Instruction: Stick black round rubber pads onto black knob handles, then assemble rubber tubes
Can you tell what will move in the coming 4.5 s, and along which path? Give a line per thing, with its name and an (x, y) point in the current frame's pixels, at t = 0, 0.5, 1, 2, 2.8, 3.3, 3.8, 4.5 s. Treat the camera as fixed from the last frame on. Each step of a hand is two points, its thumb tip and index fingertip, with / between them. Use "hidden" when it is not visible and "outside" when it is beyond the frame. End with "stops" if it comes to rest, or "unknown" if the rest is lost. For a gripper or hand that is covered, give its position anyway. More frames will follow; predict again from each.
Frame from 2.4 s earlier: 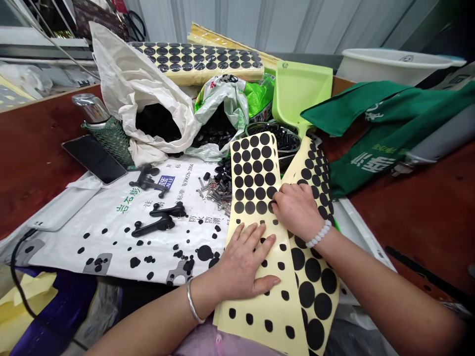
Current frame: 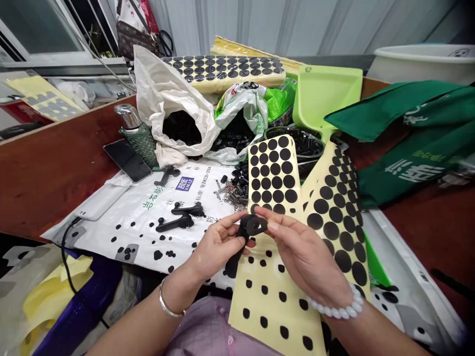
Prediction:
black knob handle: (241, 240) (241, 239) (241, 241) (244, 243) (240, 241) (201, 222) (190, 229) (190, 229)
black round rubber pad: (256, 225) (251, 228) (252, 228) (251, 229) (246, 229) (208, 218) (200, 219) (200, 219)
left hand: (251, 238)/(248, 212) (252, 243)/(247, 214) (254, 240)/(250, 216) (252, 235)/(251, 219) (247, 227)/(246, 222) (212, 223)/(211, 210) (271, 264)/(266, 232) (272, 264)/(263, 233)
right hand: (269, 220)/(264, 221) (263, 223)/(258, 223) (263, 223)/(263, 233) (262, 224)/(261, 230) (255, 229)/(262, 223) (275, 212)/(272, 214) (279, 208)/(284, 212) (281, 208)/(283, 216)

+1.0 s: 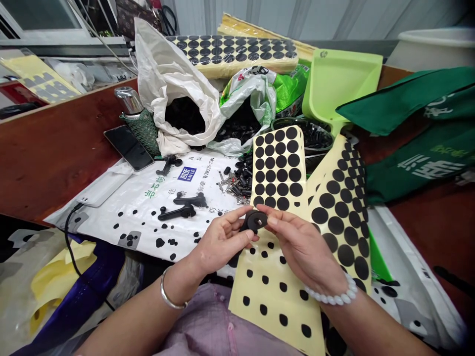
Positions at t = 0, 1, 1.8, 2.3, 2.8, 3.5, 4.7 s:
black knob handle: (245, 232) (247, 234) (244, 232) (204, 212) (192, 219) stops
black round rubber pad: (257, 220) (255, 221) (250, 221) (211, 208) (202, 209) stops
black round rubber pad: hidden hidden hidden hidden (282, 204) (281, 206) (290, 226)
left hand: (258, 232)/(254, 207) (256, 226)/(255, 210) (251, 218)/(250, 213) (215, 213)/(215, 201) (273, 256)/(269, 224) (274, 256)/(265, 225) (177, 162)/(179, 156)
right hand: (269, 215)/(268, 224) (267, 216)/(266, 222) (260, 221)/(267, 215) (281, 205)/(277, 206) (283, 201)/(288, 205) (285, 201)/(287, 210) (299, 233)/(301, 235)

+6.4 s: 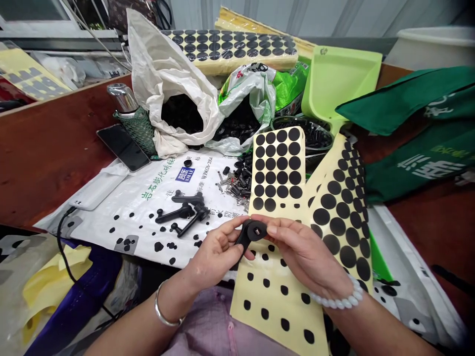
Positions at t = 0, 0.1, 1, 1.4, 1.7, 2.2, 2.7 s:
black knob handle: (244, 238) (244, 239) (241, 237) (242, 236) (243, 234) (230, 236) (190, 204)
black round rubber pad: (257, 230) (256, 231) (253, 231) (252, 230) (252, 229) (236, 232) (200, 196)
left hand: (250, 247)/(251, 217) (250, 247)/(252, 218) (252, 241)/(249, 219) (251, 239)/(249, 218) (250, 238)/(248, 218) (230, 224)/(232, 218) (192, 223)/(193, 183)
right hand: (267, 223)/(263, 232) (266, 224)/(265, 236) (262, 229)/(264, 240) (262, 227)/(264, 239) (263, 227)/(265, 232) (255, 229)/(252, 235) (258, 235)/(256, 243)

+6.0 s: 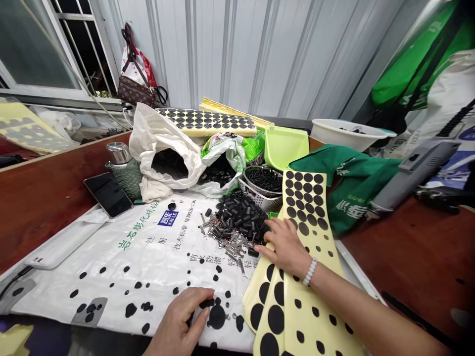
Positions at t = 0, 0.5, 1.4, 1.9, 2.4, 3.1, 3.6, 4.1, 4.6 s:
stack of yellow sheets of black pads: (310, 257) (329, 271) (314, 269) (299, 267) (302, 264) (291, 270) (293, 213) (304, 242) (319, 245)
left hand: (206, 309)/(214, 293) (217, 293)/(219, 275) (320, 256)/(316, 258) (324, 261)/(309, 254) (331, 268)/(306, 254) (305, 247)/(299, 246) (326, 162)/(326, 147) (323, 197)/(312, 169) (296, 256)/(295, 230)
right hand: (258, 242)/(265, 241) (307, 240)/(308, 250) (383, 321)/(373, 305) (383, 353)/(369, 312) outside/(396, 313) (402, 333)/(375, 287) (378, 270)/(372, 241) (348, 257)/(346, 246) (343, 294)/(345, 264)

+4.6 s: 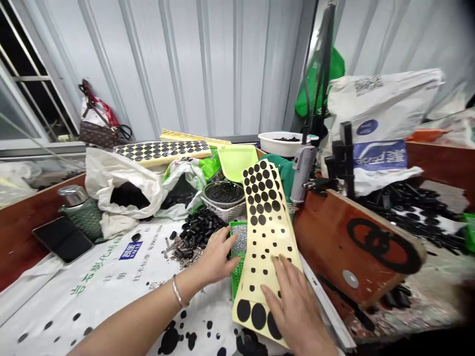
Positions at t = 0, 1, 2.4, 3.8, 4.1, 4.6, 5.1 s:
stack of yellow sheets of black pads: (269, 242) (277, 228) stops
handful of small black pins: hidden hidden (220, 192) (208, 229) (213, 215) (221, 194) (214, 184)
left hand: (237, 257)/(237, 234) (157, 289)/(167, 271) (170, 262)/(174, 237) (171, 261)/(175, 241) stops
right hand: (266, 280)/(271, 254) (214, 257)/(216, 244) (219, 196)/(223, 191) (205, 229)/(207, 229) (203, 203)/(207, 204) (217, 198)/(221, 195) (207, 187)/(214, 188)

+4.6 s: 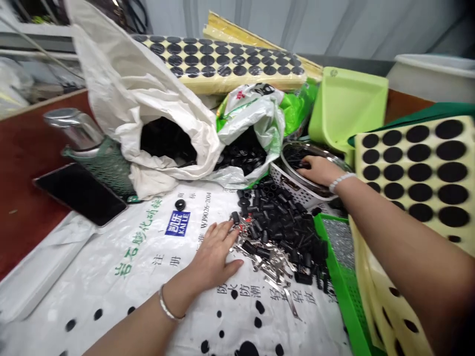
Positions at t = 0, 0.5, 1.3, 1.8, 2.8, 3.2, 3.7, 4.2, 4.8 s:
black rubber tube: hidden hidden hidden hidden hidden (277, 274) (288, 340) outside outside
small black pin: hidden hidden hidden hidden (327, 264) (338, 338) outside outside outside
handful of small black pins: (303, 164) (328, 152) (258, 188) (259, 209) hidden hidden hidden hidden hidden
left hand: (241, 260)/(242, 229) (241, 264)/(241, 230) (229, 233)/(224, 210) (246, 258)/(246, 222) (278, 269)/(282, 258) (279, 282)/(284, 271) (293, 352)/(293, 328) (294, 351)/(295, 346) outside/(292, 355)
right hand: (296, 171)/(300, 165) (314, 156)/(317, 157) (255, 187)/(261, 184) (256, 210)/(255, 203) (334, 273)/(317, 261) (341, 351)/(326, 324) outside/(327, 352) outside outside

